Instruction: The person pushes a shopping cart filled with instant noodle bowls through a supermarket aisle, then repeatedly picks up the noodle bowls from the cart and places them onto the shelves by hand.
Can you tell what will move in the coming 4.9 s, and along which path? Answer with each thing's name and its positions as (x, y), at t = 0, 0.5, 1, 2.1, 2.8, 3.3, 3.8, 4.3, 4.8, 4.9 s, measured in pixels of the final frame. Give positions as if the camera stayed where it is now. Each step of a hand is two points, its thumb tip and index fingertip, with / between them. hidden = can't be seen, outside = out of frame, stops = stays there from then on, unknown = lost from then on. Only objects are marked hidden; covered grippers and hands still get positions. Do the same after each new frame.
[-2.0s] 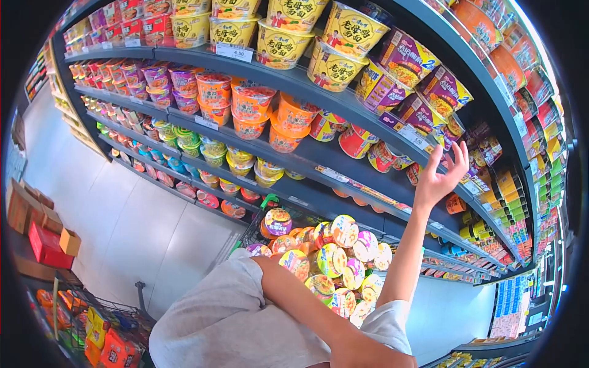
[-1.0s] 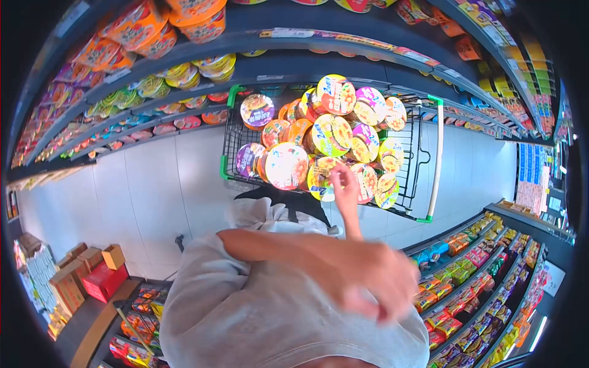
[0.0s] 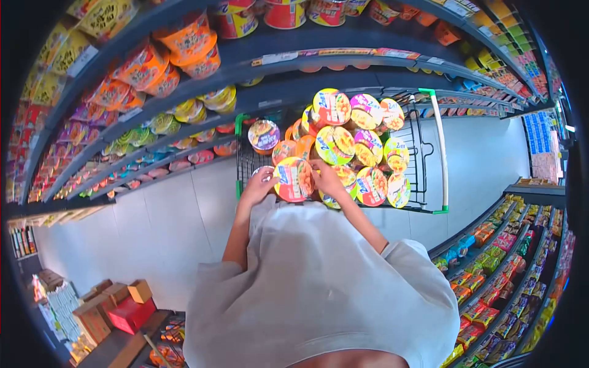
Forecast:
red and yellow noodle bowl: (294, 179) (281, 169) (279, 164) (269, 55) (249, 33) (252, 29) (242, 35) stops
left hand: (277, 179)/(274, 172) (265, 157)/(268, 162) (260, 147)/(271, 151) (281, 83)/(252, 50) (245, 51)/(225, 36) (251, 54)/(235, 40) (268, 131)/(260, 120) (261, 183)/(256, 175) (284, 191)/(281, 176) (286, 192)/(281, 178)
right hand: (311, 171)/(311, 162) (298, 170)/(300, 169) (298, 158)/(299, 171) (306, 49)/(303, 39) (268, 14)/(267, 26) (269, 24)/(276, 26) (262, 35)/(273, 28) (296, 152)/(298, 146) (309, 178)/(310, 173) (314, 180)/(315, 175)

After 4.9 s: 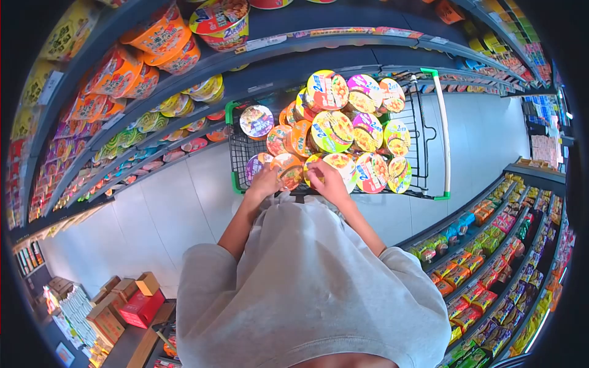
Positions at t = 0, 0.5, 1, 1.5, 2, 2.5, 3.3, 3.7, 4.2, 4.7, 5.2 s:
red and yellow noodle bowl: (327, 91) (327, 91) (327, 91) (327, 91) (333, 88) (338, 86) (366, 138) (366, 135) (335, 123) (316, 85) (234, 6)
green and yellow noodle bowl: (341, 172) (338, 171) (342, 173) (350, 171) (355, 168) stops
left hand: (282, 184)/(277, 169) (292, 193)/(280, 168) (306, 184)/(286, 170) (301, 168)/(289, 164) (329, 92)/(317, 85) (335, 87)/(326, 81) (360, 114)/(365, 121) (353, 130)/(355, 133) (307, 122)/(319, 112) (299, 102)/(279, 87) (247, 20)/(199, 5)
right hand: (310, 173)/(311, 168) (327, 187)/(330, 178) (350, 188)/(348, 176) (363, 185)/(355, 174) (372, 117)/(370, 110) (357, 93)/(359, 84) (401, 117)/(382, 117) (405, 118)/(385, 114) (379, 113)/(363, 112) (329, 119)/(332, 79) (254, 21)/outside

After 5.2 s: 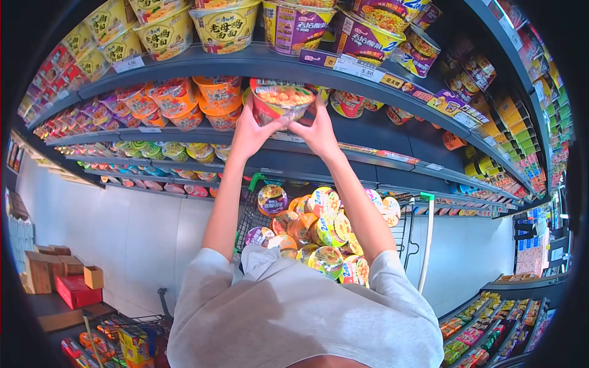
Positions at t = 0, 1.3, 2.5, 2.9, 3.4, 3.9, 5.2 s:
red and yellow noodle bowl: (281, 101) (269, 92) stops
green and yellow noodle bowl: (326, 262) (326, 262) (334, 263) (331, 263) (335, 262) (345, 254) (327, 220)
left hand: (285, 121)/(259, 89) (274, 243)/(271, 235) (326, 277)/(337, 268) (322, 257)/(318, 249) (325, 258)/(313, 259) (332, 223)/(340, 230) (300, 217)/(304, 213)
right hand: (288, 123)/(309, 90) (335, 246)/(337, 242) (341, 278)/(365, 255) (346, 275)/(356, 261) (351, 261)/(352, 265) (378, 246)/(362, 240) (333, 242)/(326, 233)

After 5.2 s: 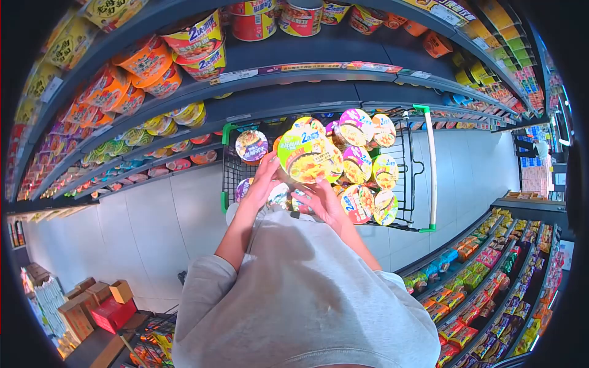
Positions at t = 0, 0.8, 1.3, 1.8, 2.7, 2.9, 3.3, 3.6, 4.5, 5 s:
green and yellow noodle bowl: (305, 155) (250, 121) (229, 108) (224, 109) stops
green and yellow noodle bowl: (332, 164) (332, 164) (332, 164) (332, 164) (332, 164) (323, 162) (323, 167) (322, 178) (282, 159) (222, 109)
left hand: (273, 159)/(279, 152) (239, 129)/(232, 132) (218, 100)/(215, 104) (219, 109)/(215, 115) (284, 134)/(281, 136) (310, 147)/(308, 142) (318, 154)/(314, 151) (320, 167)/(306, 170) (260, 158)/(270, 165) (217, 112)/(221, 123)
right hand: (317, 178)/(310, 169) (307, 173)/(301, 172) (333, 180)/(328, 181) (336, 184)/(333, 187) (334, 182)/(337, 180) (331, 179)/(334, 178) (328, 176)/(316, 181) (342, 176)/(326, 176) (329, 163)/(317, 169) (322, 178)/(315, 184)

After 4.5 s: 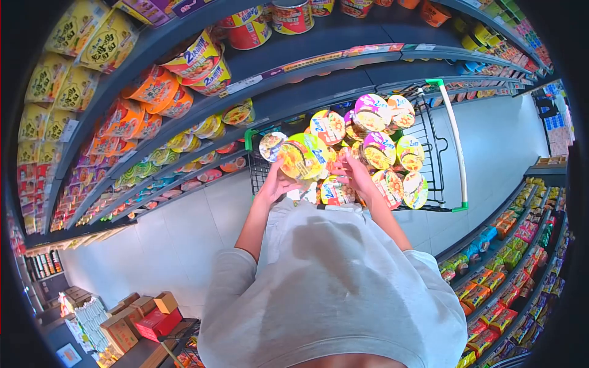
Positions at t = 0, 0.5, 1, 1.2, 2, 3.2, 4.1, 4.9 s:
green and yellow noodle bowl: (303, 156) (238, 118) (237, 111) stops
red and yellow noodle bowl: (387, 190) (387, 190) (387, 190) (387, 190) (387, 190) (390, 189) (381, 191) (391, 172)
left hand: (281, 158)/(293, 164) (233, 121)/(240, 131) (228, 108)/(232, 111) (228, 108)/(233, 112) (312, 181)/(309, 177) (370, 215)/(367, 202) (382, 203)/(368, 205) (410, 182)/(392, 164)
right hand: (349, 153)/(338, 161) (344, 169)/(340, 175) (344, 172)/(341, 177) (345, 173)/(342, 179) (355, 307)/(358, 305) (385, 207)/(390, 198) (396, 183)/(401, 176) (414, 172)/(411, 183)

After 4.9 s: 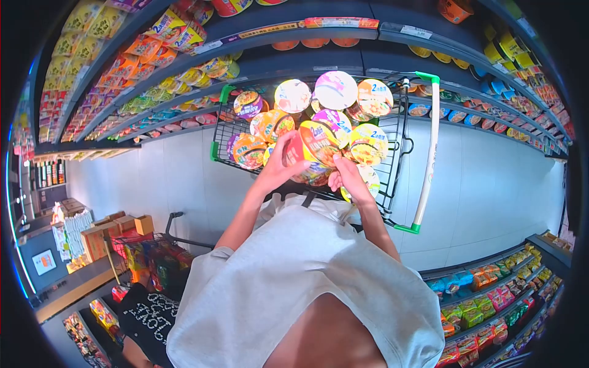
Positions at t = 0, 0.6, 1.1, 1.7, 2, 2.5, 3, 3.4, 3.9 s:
red and yellow noodle bowl: (312, 149) (313, 152) (294, 119) (231, 23) (222, 11) (224, 17) stops
left hand: (307, 161)/(298, 137) (291, 142)/(297, 138) (276, 146)/(261, 104) (223, 49)/(195, 24) (220, 29)/(194, 15) (222, 29)/(198, 20) (214, 51)/(193, 39) (243, 137)/(243, 121) (254, 136)/(257, 120)
right hand: (334, 156)/(332, 168) (338, 148)/(331, 151) (313, 112)/(306, 109) (229, 12)/(239, 15) (213, 2)/(226, 1) (215, 6)/(226, 2) (218, 9)/(232, 6) (235, 69)/(241, 63) (292, 159)/(299, 159)

